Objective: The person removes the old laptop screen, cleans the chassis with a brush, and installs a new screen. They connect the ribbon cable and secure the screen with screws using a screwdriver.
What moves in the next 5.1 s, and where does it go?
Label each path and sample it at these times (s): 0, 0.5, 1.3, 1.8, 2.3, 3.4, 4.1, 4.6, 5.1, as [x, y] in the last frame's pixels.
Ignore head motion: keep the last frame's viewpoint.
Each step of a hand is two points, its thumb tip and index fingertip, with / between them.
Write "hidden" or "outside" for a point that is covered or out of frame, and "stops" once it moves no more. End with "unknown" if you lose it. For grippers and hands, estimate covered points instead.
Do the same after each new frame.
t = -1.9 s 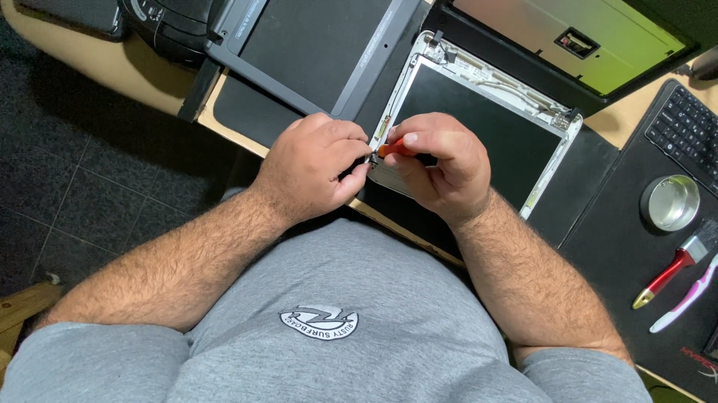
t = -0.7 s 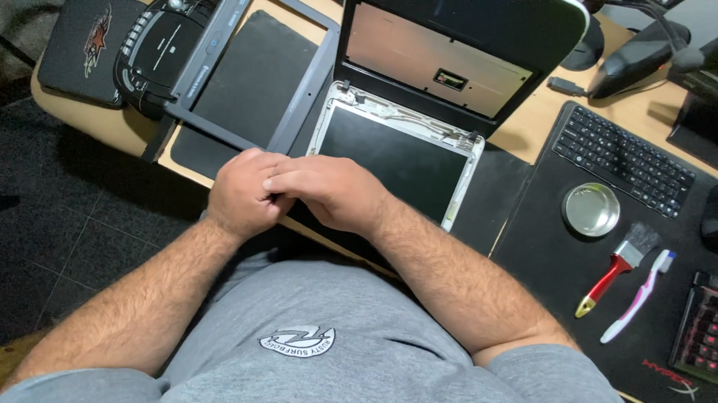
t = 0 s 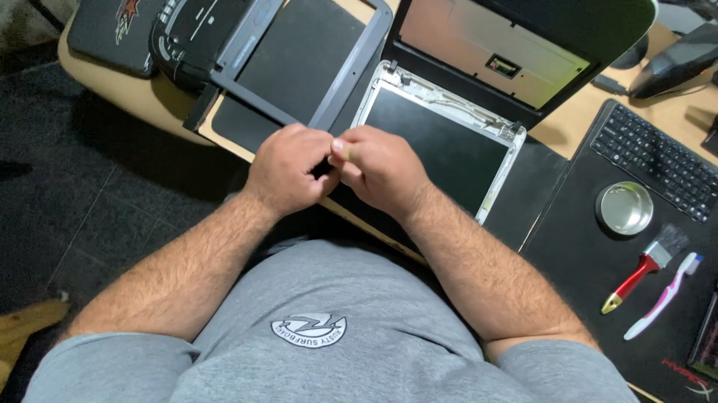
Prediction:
orange-red screwdriver: hidden hidden [502, 120] [624, 101] [617, 106] [608, 119] [603, 118] [591, 119] [584, 191]
tiny screw: hidden hidden hidden hidden hidden [545, 122] [537, 125] [536, 126] [543, 184]
left hand: [344, 159]/[335, 161] [342, 154]/[336, 154] [353, 156]/[353, 154] [358, 163]/[356, 157] [356, 168]/[356, 162] [531, 130]/[546, 117] [531, 126]/[537, 130] [526, 129]/[529, 133] [502, 169]/[513, 150]
right hand: [335, 157]/[333, 148] [334, 162]/[333, 146] [501, 135]/[509, 128] [617, 104]/[642, 100] [604, 103]/[629, 101] [611, 110]/[646, 104] [607, 106]/[642, 100] [574, 119]/[620, 88] [575, 193]/[627, 177]

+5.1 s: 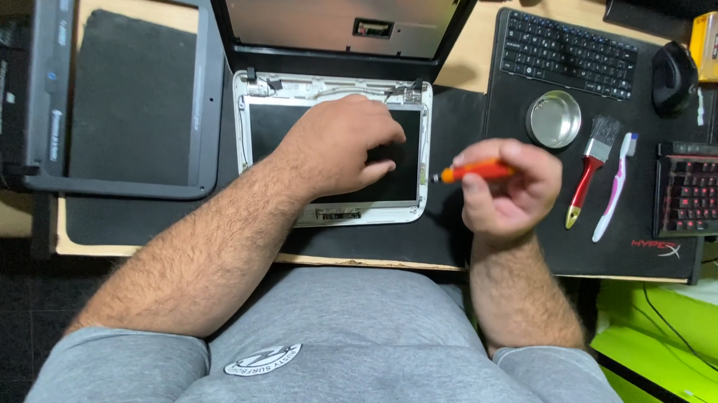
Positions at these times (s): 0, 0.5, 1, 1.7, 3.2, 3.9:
orange-red screwdriver: [473, 171] [451, 197] [439, 201] [437, 205] [440, 206] [504, 28]
tiny screw: [433, 178] [414, 200] [407, 202] [402, 203] [408, 202] hidden
left hand: [394, 165]/[396, 140] [386, 182]/[390, 152] [383, 183]/[384, 155] [382, 185]/[380, 155] [383, 178]/[386, 149] [391, 178]/[390, 151]
right hand: [467, 175]/[507, 144] [445, 202]/[469, 181] [433, 206]/[450, 190] [432, 213]/[454, 212] [430, 209]/[450, 208] [509, 25]/[520, 15]

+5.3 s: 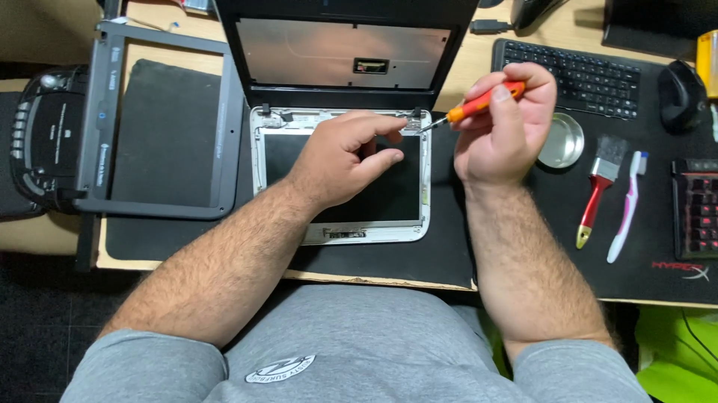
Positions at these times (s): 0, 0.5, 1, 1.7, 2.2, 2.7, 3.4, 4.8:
orange-red screwdriver: [477, 105] [452, 118] [441, 135] [444, 135] [448, 134] [453, 137] [441, 142] [264, 131]
tiny screw: [420, 131] [402, 142] [398, 143] [399, 143] [398, 142] [399, 144] [398, 148] hidden
left hand: [398, 153]/[406, 123] [398, 144]/[404, 139] [396, 145]/[400, 139] [396, 152]/[400, 141] [394, 147]/[398, 144] [396, 144]/[399, 144] [395, 149]/[401, 146] [304, 238]/[285, 198]
right hand: [503, 88]/[509, 75] [473, 98]/[488, 86] [455, 126]/[473, 112] [458, 127]/[475, 114] [464, 126]/[481, 112] [468, 130]/[487, 116] [442, 143]/[461, 118] [262, 138]/[266, 103]

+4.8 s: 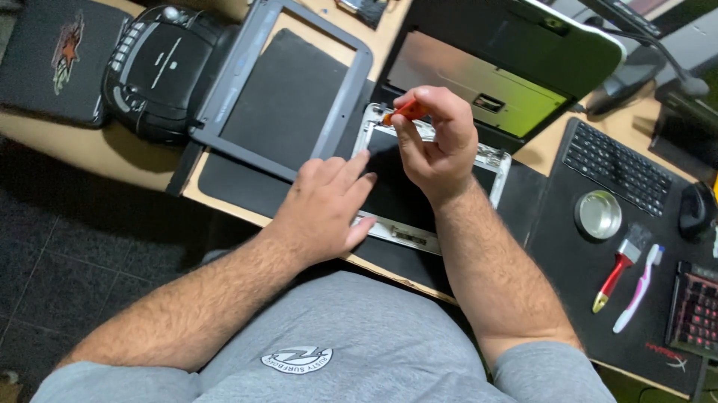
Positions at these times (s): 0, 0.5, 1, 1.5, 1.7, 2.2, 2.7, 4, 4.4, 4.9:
orange-red screwdriver: [405, 112] [389, 106] [384, 107] [372, 99] [378, 107] [379, 100] [383, 101] [379, 103] [379, 103] [369, 106]
right hand: [397, 117]/[424, 89] [384, 111]/[407, 82] [382, 111]/[401, 81] [354, 104]/[367, 93] [360, 111]/[379, 106] [364, 106]/[379, 97] [364, 106]/[384, 100] [369, 111]/[386, 98] [372, 109]/[384, 95] [364, 111]/[376, 105]

